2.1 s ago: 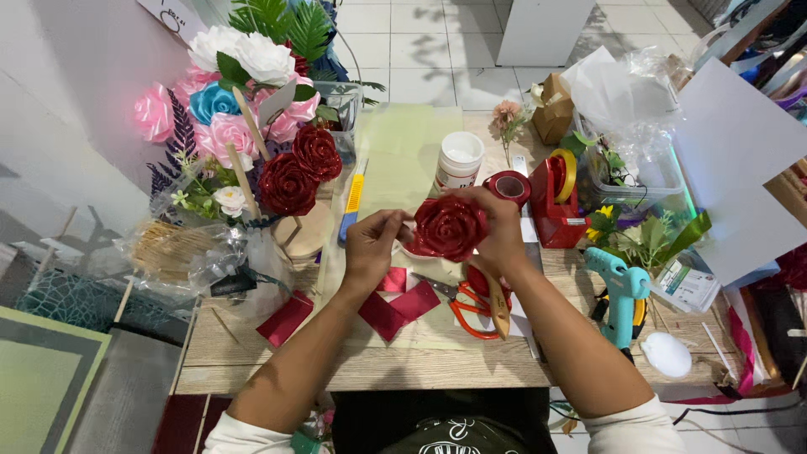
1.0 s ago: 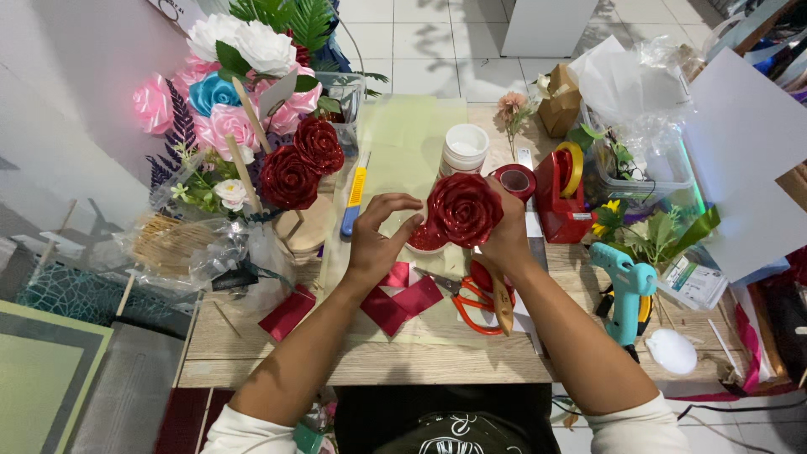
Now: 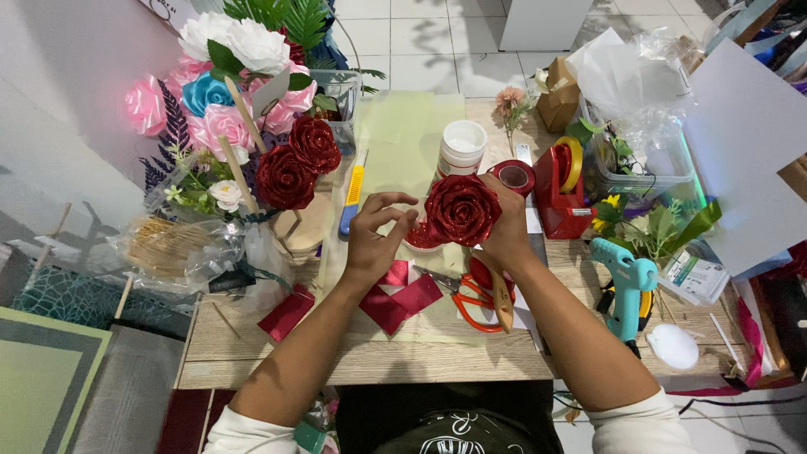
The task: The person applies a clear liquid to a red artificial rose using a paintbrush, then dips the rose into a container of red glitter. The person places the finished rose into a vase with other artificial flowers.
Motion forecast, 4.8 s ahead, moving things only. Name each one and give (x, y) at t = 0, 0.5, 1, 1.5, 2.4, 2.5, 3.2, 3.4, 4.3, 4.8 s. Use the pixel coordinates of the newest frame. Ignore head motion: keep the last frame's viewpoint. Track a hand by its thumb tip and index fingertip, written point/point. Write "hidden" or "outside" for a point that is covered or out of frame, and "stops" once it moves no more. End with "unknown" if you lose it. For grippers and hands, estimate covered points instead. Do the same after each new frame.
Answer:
red glitter rose on a stick: (462, 211) (460, 212) (498, 182) (504, 172) (493, 178) (483, 178) (408, 195) (408, 197) (462, 180) (502, 168)
clear cup of red glitter: (424, 232) (424, 232) (425, 224) (418, 202) (421, 218) (421, 216) (405, 210) (407, 211) (420, 225) (413, 239)
left hand: (417, 211)/(417, 225) (417, 213)/(422, 207) (426, 258)/(416, 181) (418, 231)/(405, 167) (420, 248)/(409, 171) (427, 249)/(400, 168) (413, 229)/(363, 156) (415, 230)/(364, 154) (431, 267)/(395, 172) (421, 221)/(416, 188)
right hand: (451, 206)/(458, 196) (450, 207)/(457, 194) (478, 191)/(484, 189) (491, 180)/(490, 184) (478, 180)/(485, 179) (483, 187)/(489, 187) (469, 203)/(467, 201) (471, 200)/(470, 202) (481, 190)/(478, 180) (456, 192)/(464, 188)

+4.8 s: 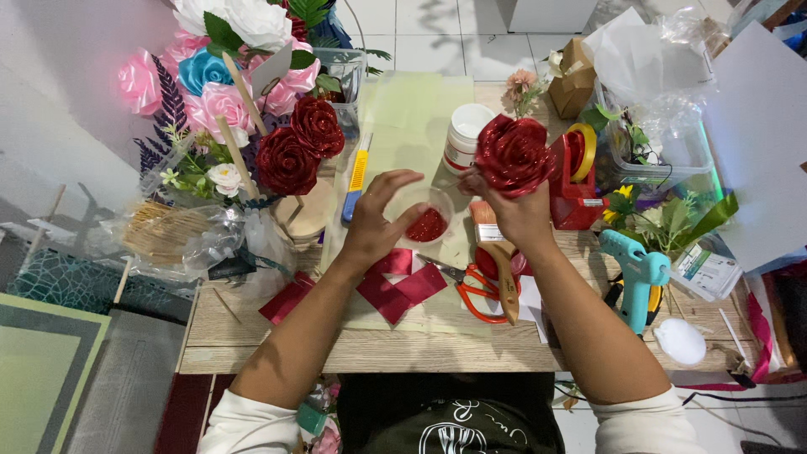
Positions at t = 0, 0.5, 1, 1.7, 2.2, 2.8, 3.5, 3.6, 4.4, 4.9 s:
red glitter rose on a stick: (513, 155) (553, 132) (502, 116) (431, 72) (486, 17) (344, 43) (289, 73) (287, 77) (278, 113) (278, 107)
left hand: (427, 208)/(422, 174) (430, 203)/(432, 182) (444, 220)/(445, 207) (399, 180)/(402, 175) (369, 171)/(368, 162) (372, 175)/(370, 167) (372, 178)/(371, 169) (375, 179)/(372, 170) stops
right hand: (464, 179)/(472, 175) (479, 172)/(479, 169) (461, 182)/(460, 174) (445, 165)/(444, 146) (437, 62)/(440, 64) (308, 79)/(310, 76) (287, 99)/(303, 113) (284, 99)/(300, 112) (266, 115)/(280, 124) (266, 114)/(278, 112)

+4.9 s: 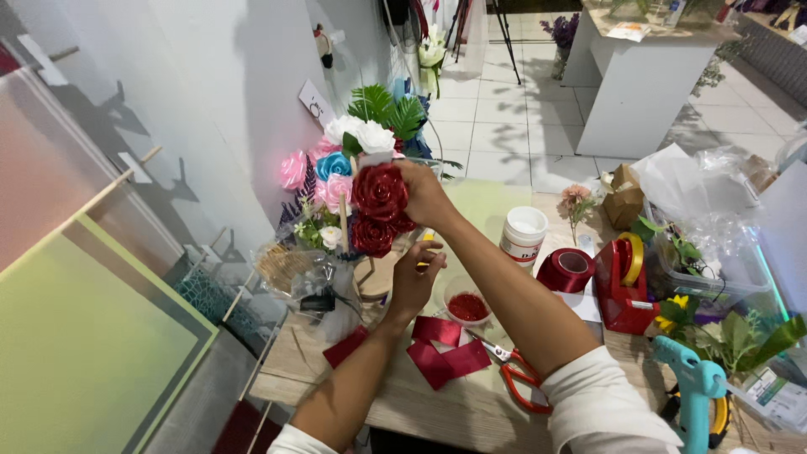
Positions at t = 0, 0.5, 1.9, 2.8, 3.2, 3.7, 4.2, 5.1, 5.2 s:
red glitter rose on a stick: (380, 190) (385, 207) stops
left hand: (443, 254)/(441, 247) (442, 252)/(442, 247) (445, 256)/(445, 249) (525, 345)/(523, 281) (512, 304)/(512, 277) (464, 274)/(478, 248) (469, 266)/(472, 246) (471, 272)/(475, 270) (470, 270)/(481, 262)
right hand: (371, 194)/(379, 194) (408, 180)/(402, 174) (424, 170)/(424, 173) (514, 272)/(489, 265) (536, 261)/(510, 252) (531, 287)/(532, 268) (591, 269)/(592, 251) (563, 284)/(553, 277) (542, 291)/(539, 277)

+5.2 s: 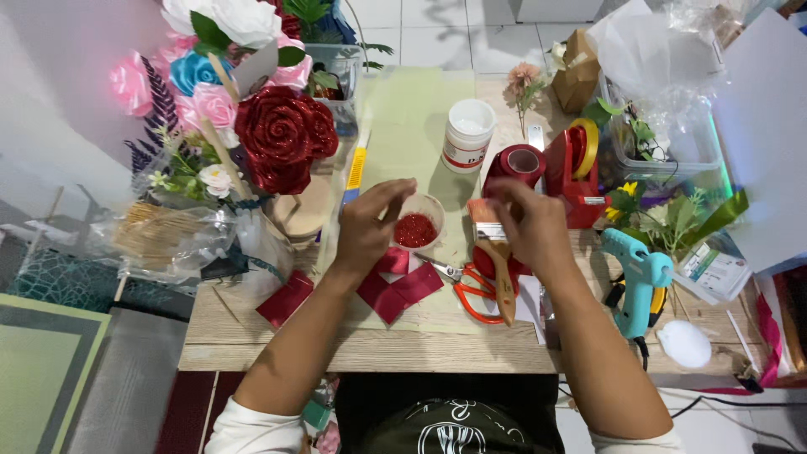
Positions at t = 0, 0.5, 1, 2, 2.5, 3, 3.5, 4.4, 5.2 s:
dark red ribbon piece: (393, 261) (393, 261) (393, 261) (386, 261) (412, 252) (472, 217) (451, 241) (397, 188) (404, 193)
left hand: (406, 195)/(417, 184) (413, 203)/(419, 178) (421, 212)/(434, 179) (380, 283)/(383, 249) (402, 250)/(409, 236) (438, 223)/(444, 237) (454, 241)/(451, 214) (389, 191)/(392, 179) (400, 197)/(400, 184)
right hand: (490, 205)/(486, 189) (475, 212)/(473, 192) (481, 208)/(479, 178) (481, 207)/(478, 189) (474, 207)/(466, 200) (487, 200)/(489, 201) (468, 213)/(470, 208) (500, 193)/(488, 187) (494, 195)/(487, 195)

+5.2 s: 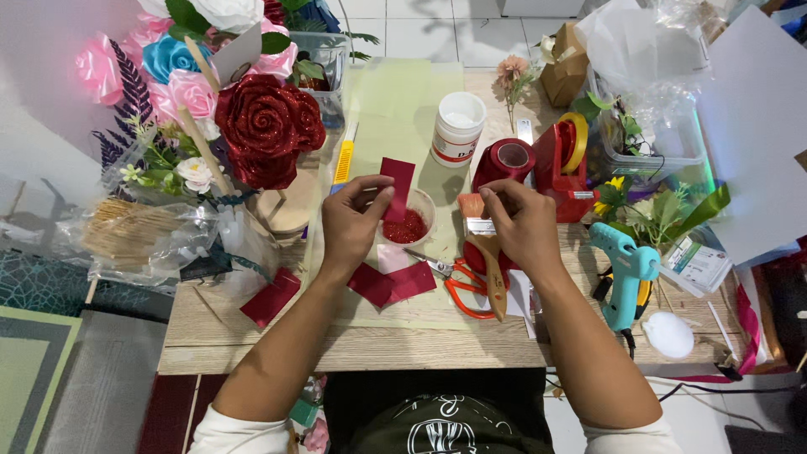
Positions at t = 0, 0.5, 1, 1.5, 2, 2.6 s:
dark red ribbon piece: (395, 188) (356, 206) (346, 213) stops
left hand: (391, 192)/(391, 179) (358, 210)/(353, 205) (433, 236)/(412, 175) (492, 251)/(499, 217) (704, 253)/(715, 223) (782, 245)/(782, 227)
right hand: (487, 190)/(480, 190) (489, 191)/(482, 194) (488, 200)/(480, 190) (594, 233)/(587, 225) outside outside

